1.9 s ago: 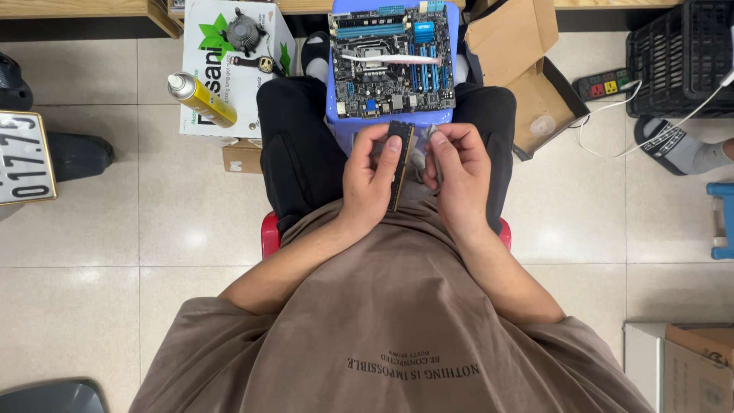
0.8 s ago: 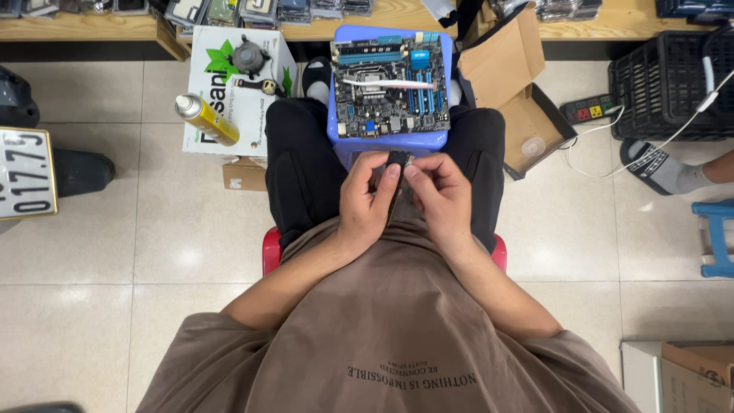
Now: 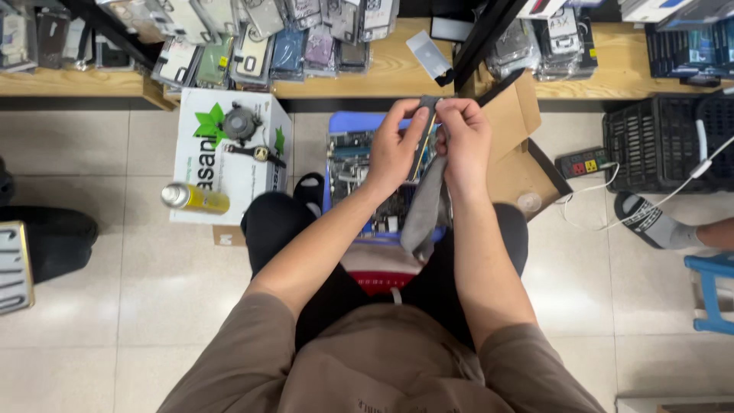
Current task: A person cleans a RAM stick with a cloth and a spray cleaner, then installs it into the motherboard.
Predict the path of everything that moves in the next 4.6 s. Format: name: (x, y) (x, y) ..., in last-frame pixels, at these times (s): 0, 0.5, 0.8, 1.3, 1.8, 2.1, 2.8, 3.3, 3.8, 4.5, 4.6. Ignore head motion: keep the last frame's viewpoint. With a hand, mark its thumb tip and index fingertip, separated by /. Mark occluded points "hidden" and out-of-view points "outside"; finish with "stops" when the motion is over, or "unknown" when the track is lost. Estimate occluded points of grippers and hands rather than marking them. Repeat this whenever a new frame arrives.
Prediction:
black RAM stick: (423, 139) (405, 101) (384, 88) (406, 99) (405, 101) (382, 92) (402, 99) stops
gray cloth: (424, 209) (426, 189) (426, 189) (431, 164) (426, 171) stops
left hand: (423, 116)/(428, 110) (399, 79)/(402, 74) (378, 63)/(381, 63) (408, 78)/(413, 73) (404, 80)/(409, 73) (376, 67)/(380, 70) (402, 77)/(408, 76) (409, 80)/(410, 75) (410, 80)/(414, 77) stops
right hand: (445, 111)/(444, 115) (412, 122)/(413, 122) (397, 154)/(396, 153) (441, 85)/(439, 85) (418, 105)/(419, 106) (394, 129)/(395, 129) (415, 108)/(418, 103) (414, 113)/(416, 109) (416, 112)/(419, 107) (416, 118)/(416, 117) (416, 118)/(416, 118)

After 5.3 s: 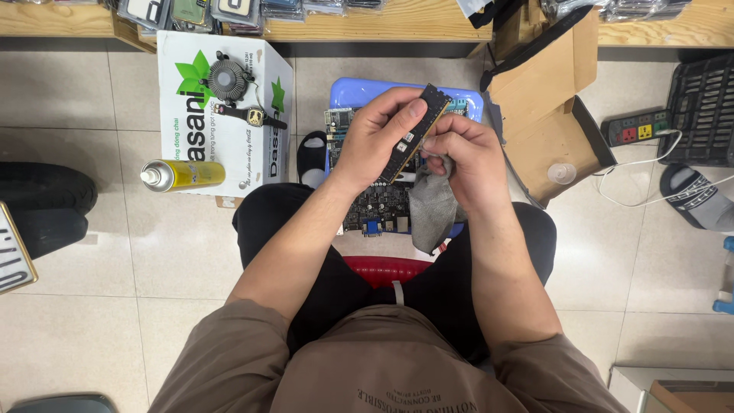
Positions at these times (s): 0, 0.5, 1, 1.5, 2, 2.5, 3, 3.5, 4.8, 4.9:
black RAM stick: (413, 134) (412, 128) (413, 133) (416, 130) (419, 132) (418, 132) (385, 113) (403, 120) stops
left hand: (424, 107)/(435, 98) (418, 106)/(429, 90) (416, 108)/(429, 93) (423, 110)/(431, 104) (427, 115)/(433, 108) (426, 114)/(433, 109) (382, 85)/(389, 85) (404, 102)/(414, 92) stops
right hand: (429, 149)/(429, 146) (427, 145)/(427, 141) (428, 146)/(428, 141) (461, 118)/(462, 120) (464, 110)/(462, 115) (453, 113)/(453, 116) (396, 148)/(398, 148) (439, 117)/(440, 118) (410, 130)/(411, 130) (410, 132)/(411, 136)

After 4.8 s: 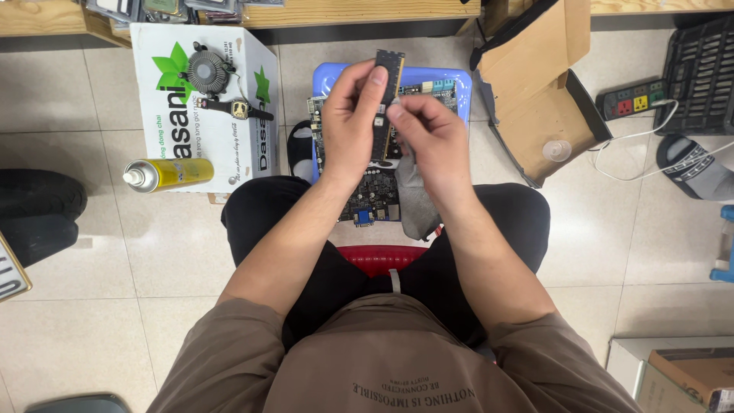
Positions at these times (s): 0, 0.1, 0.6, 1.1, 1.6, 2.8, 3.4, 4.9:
black RAM stick: (384, 108) (386, 108) (305, 351) (283, 322) (288, 315) (288, 308) (289, 299) (318, 257)
gray cloth: (415, 200) (414, 198) (379, 332) (339, 318) (341, 313) (341, 310) (341, 306) (372, 270)
left hand: (383, 82)/(390, 74) (383, 84)/(392, 78) (502, 300)/(503, 295) (487, 312)/(468, 295) (484, 314)/(491, 299) (474, 324)/(490, 290) (497, 298)/(475, 299) (490, 232)/(470, 247)
right hand: (395, 115)/(396, 115) (395, 118)/(396, 121) (317, 346)/(314, 349) (290, 319)/(288, 321) (297, 309)/(295, 314) (301, 302)/(299, 306) (301, 295)/(295, 296) (333, 255)/(323, 261)

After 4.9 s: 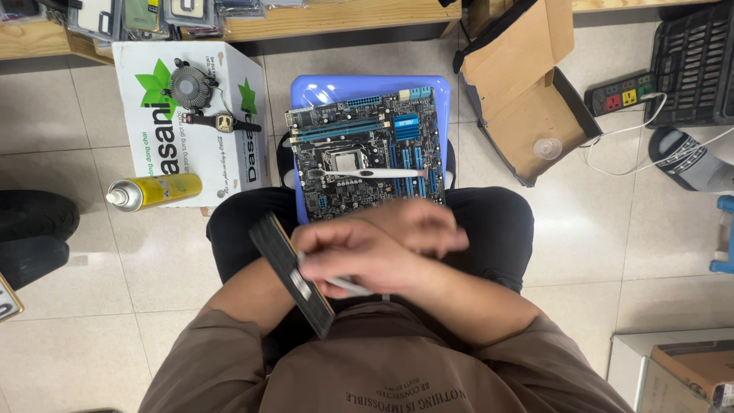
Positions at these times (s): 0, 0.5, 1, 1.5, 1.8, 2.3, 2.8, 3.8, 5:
black RAM stick: (292, 275) (370, 141) (370, 158) (374, 162) (371, 160) (356, 142) (355, 133) (340, 125) (370, 156)
gray cloth: (349, 286) (374, 218) (383, 214) (380, 215) (378, 215) (365, 216) (364, 213) (364, 215) (378, 210)
left hand: (467, 241)/(451, 257) (354, 112)/(365, 136) (371, 119)/(363, 149) (380, 124)/(371, 152) (376, 122)/(365, 150) (352, 110)/(338, 138) (351, 104)/(353, 126) (330, 98)/(338, 119) (377, 123)/(367, 145)
right hand: (307, 273)/(298, 279) (385, 150)/(383, 152) (418, 116)/(405, 112) (402, 123)/(400, 121) (402, 125)/(399, 124) (377, 145)/(380, 148) (377, 143)/(378, 145) (359, 154)/(363, 155) (408, 121)/(408, 124)

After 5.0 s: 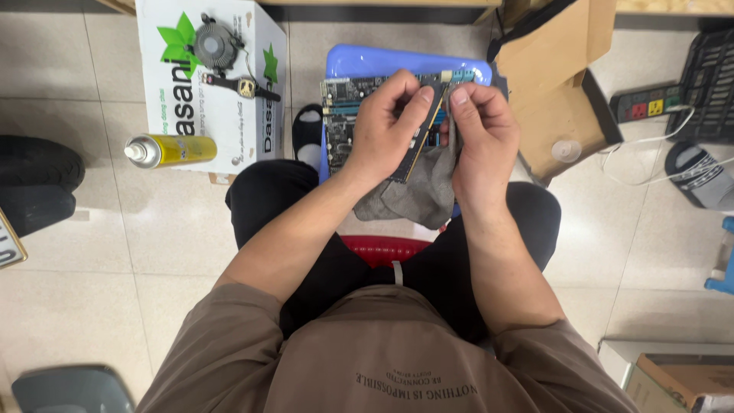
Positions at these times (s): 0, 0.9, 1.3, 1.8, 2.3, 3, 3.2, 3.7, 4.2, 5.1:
black RAM stick: (417, 132) (403, 113) (312, 153) (379, 279) (384, 285) (381, 303) (384, 301) (385, 292) (387, 288) (387, 305)
gray cloth: (415, 189) (404, 197) (394, 265) (428, 325) (406, 316) (416, 292) (412, 312) (411, 292) (401, 310) (408, 322)
left hand: (431, 97)/(415, 120) (402, 76)/(391, 105) (281, 137)/(297, 151) (395, 252)/(398, 252) (397, 267)/(405, 259) (403, 280)/(407, 276) (405, 279)/(408, 275) (398, 265)/(408, 260) (398, 257)/(402, 253) (400, 277)/(401, 278)
right hand: (461, 100)/(459, 103) (417, 119)/(419, 125) (413, 291)/(418, 294) (447, 316)/(450, 303) (386, 306)/(387, 303) (416, 306)/(408, 298) (416, 296)/(414, 287) (397, 320)/(391, 312) (399, 330)/(388, 322) (393, 355)/(381, 353)

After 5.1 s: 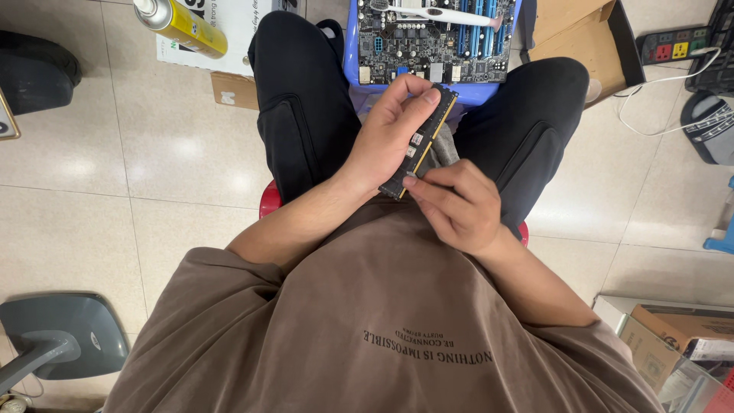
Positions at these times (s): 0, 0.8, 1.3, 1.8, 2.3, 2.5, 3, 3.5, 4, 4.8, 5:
black RAM stick: (419, 141) (410, 116) (427, 123) (424, 114) (424, 120) (432, 126) (389, 72) (339, 30) (338, 30) (356, 32) (361, 32)
gray cloth: (443, 151) (432, 162) (439, 153) (453, 146) (458, 139) (461, 133) (436, 129) (497, 195) (494, 156) stops
left hand: (437, 101)/(437, 111) (410, 78)/(410, 78) (430, 90)/(430, 79) (421, 77)/(420, 68) (428, 88)/(424, 75) (437, 96)/(435, 85) (374, 30)/(370, 26) outside outside outside outside
right hand: (422, 191)/(410, 187) (421, 183)/(426, 172) (432, 158)/(430, 159) (446, 140)/(446, 140) (468, 106)/(466, 107) (473, 95)/(471, 93) (403, 172)/(400, 165) (534, 258)/(533, 263) (472, 66)/(475, 53) (480, 20)/(489, 21) (448, 33)/(459, 6)

